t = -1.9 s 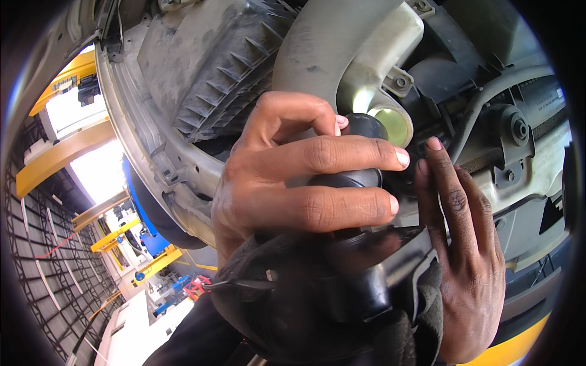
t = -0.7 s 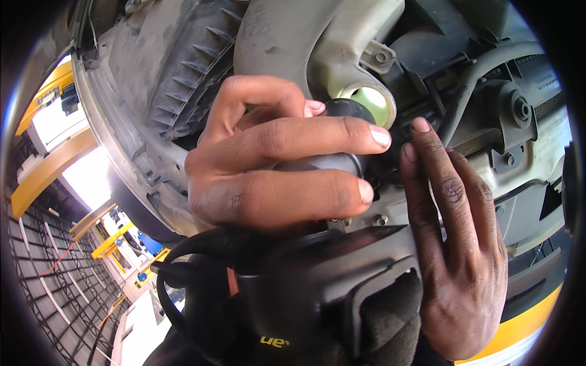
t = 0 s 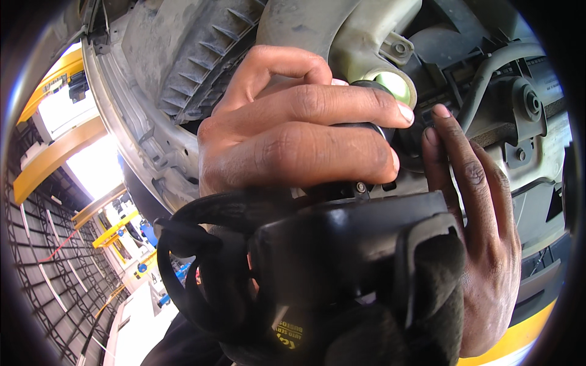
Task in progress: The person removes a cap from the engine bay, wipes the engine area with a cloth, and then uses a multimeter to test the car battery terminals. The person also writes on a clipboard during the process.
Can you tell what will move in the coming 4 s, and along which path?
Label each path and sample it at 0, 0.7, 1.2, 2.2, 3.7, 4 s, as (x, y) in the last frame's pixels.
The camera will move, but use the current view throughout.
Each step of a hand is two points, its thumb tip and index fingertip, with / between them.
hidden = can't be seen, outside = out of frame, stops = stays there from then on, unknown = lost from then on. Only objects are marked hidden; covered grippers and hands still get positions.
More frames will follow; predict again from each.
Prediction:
black and silver headlamp flashlight with strap: (339, 256) (322, 236) (305, 206) (214, 147) (242, 154) (260, 134)
left hand: (367, 174)/(370, 163) (342, 143)/(344, 118) (342, 162)/(343, 136) (297, 133)/(272, 61) (295, 151)/(212, 52) (322, 154)/(250, 45)
right hand: (432, 207)/(430, 130) (437, 187)/(426, 107) (434, 200)/(422, 116) (431, 212)/(427, 129) (433, 177)/(433, 135) (439, 198)/(439, 150)

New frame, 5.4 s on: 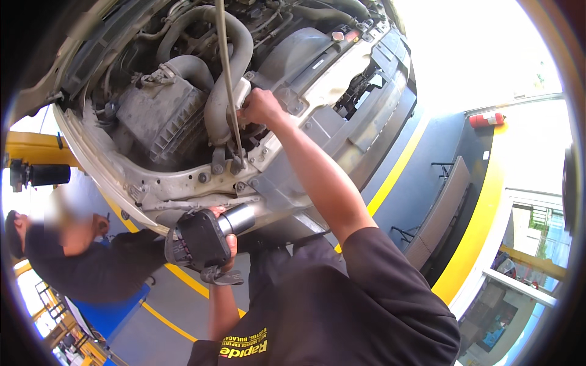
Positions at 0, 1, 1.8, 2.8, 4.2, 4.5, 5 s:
black and silver headlamp flashlight with strap: (206, 234) (279, 323) (226, 343) (209, 283) (162, 292) (162, 331) outside
left hand: (234, 234)/(212, 210) (301, 313)/(271, 308) (246, 339)/(222, 330) (233, 277)/(209, 262) (164, 291)/(150, 274) (164, 328)/(152, 325) (145, 365)/outside
right hand: (238, 115)/(247, 108) (229, 102)/(238, 93) (243, 91)/(264, 90) (252, 109)/(261, 96) (267, 91)/(270, 86) (174, 205)/(172, 191) (87, 288)/(84, 287)

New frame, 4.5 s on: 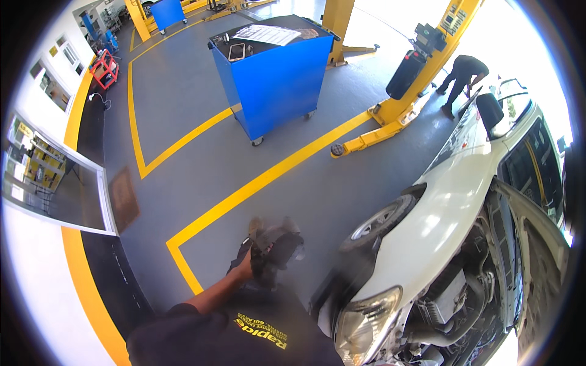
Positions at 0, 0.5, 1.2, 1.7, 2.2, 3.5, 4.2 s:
black and silver headlamp flashlight with strap: (277, 247) (182, 135) (183, 90) (182, 81) (215, 89) outside outside
dirty round cloth rag: (308, 33) (308, 33) (305, 34) (307, 6) (257, 201) outside outside
left hand: (286, 259)/(289, 237) (198, 136)/(191, 122) (194, 88)/(180, 84) (191, 80)/(183, 75) (223, 101)/(230, 86) outside outside
right hand: (423, 359)/(428, 358) (326, 105)/(328, 100) (313, 42)/(326, 44) (317, 39)/(314, 35) (268, 222)/(280, 215) outside (435, 364)/outside

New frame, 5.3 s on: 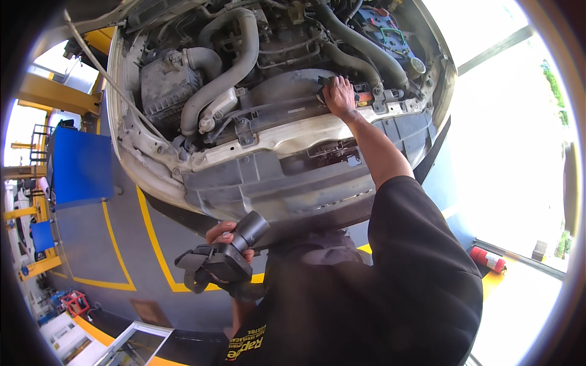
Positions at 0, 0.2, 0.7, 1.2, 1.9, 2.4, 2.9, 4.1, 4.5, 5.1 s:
black and silver headlamp flashlight with strap: (229, 260) (235, 264) (226, 259) (214, 262) (211, 251) (215, 252) (227, 255) (250, 263) (262, 265) (280, 280)
left hand: (252, 248)/(228, 236) (262, 248)/(237, 242) (251, 246)/(228, 238) (238, 249)/(216, 241) (235, 239)/(214, 231) (240, 248)/(218, 234) (251, 251)/(227, 234) (272, 256)/(250, 242) (286, 255)/(261, 242) (305, 265)/(279, 259)
right hand: (325, 87)/(333, 83) (329, 85)/(343, 83) (332, 83)/(343, 88) (330, 82)/(345, 86) (330, 83)/(346, 90) (330, 85)/(345, 88) (329, 87)/(344, 88) (329, 94)/(338, 86) (329, 97)/(336, 86) (328, 102)/(329, 84)

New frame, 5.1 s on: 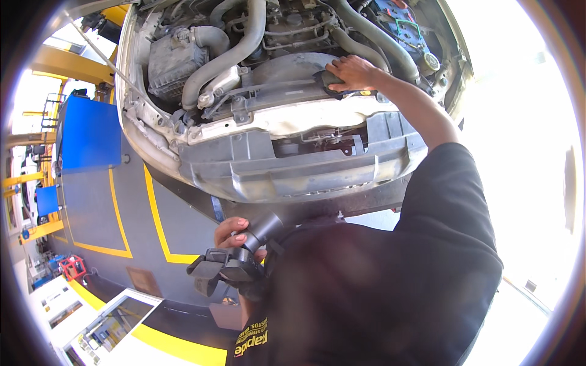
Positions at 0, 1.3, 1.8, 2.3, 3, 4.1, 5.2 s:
black and silver headlamp flashlight with strap: (240, 259) (240, 192) (305, 80) (302, 83) (258, 136) (236, 168) (240, 173)
dirty round cloth rag: (331, 81) (359, 77) (373, 116) (370, 128) (373, 91) (373, 84) (376, 115)
metal radiator cap: hidden hidden hidden (379, 127) (368, 86) (342, 78) (343, 81)
left hand: (268, 249)/(242, 238) (269, 184)/(250, 162) (298, 92)/(295, 81) (305, 94)/(303, 76) (279, 138)/(258, 122) (251, 168)/(237, 154) (255, 174)/(236, 160)
right hand: (331, 87)/(335, 69) (357, 73)/(370, 67) (373, 112)/(386, 106) (365, 123)/(384, 112) (379, 83)/(361, 78) (372, 80)/(375, 71) (342, 85)/(346, 82)

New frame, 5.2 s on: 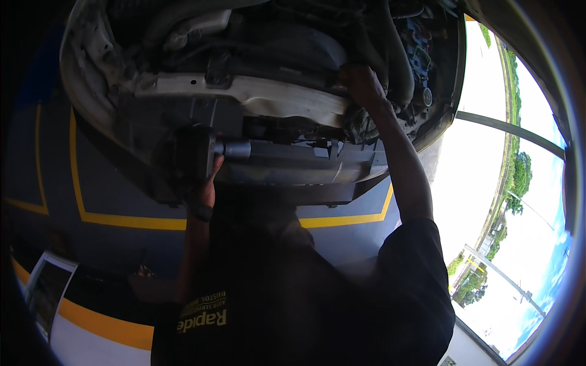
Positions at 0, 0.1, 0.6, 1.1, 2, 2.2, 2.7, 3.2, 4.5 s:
black and silver headlamp flashlight with strap: (200, 154) (201, 151) (200, 153) (197, 155) (194, 170) (192, 168) (179, 178) (184, 195) hidden
dirty round cloth rag: (361, 124) (361, 124) (361, 124) (361, 124) (361, 124) (361, 124) (359, 95) (341, 77) (193, 125)
left hand: (220, 160)/(198, 135) (220, 156)/(199, 133) (221, 160)/(191, 131) (224, 160)/(190, 133) (211, 173)/(191, 144) (215, 177)/(180, 142) (203, 181)/(175, 150) (203, 188)/(176, 167) unknown
right hand: (339, 81)/(344, 79) (342, 85)/(345, 78) (351, 83)/(338, 69) (353, 85)/(344, 78) (345, 78)/(343, 75) (352, 85)/(361, 78) (348, 82)/(352, 67) (335, 75)/(338, 68) (195, 125)/(214, 116)

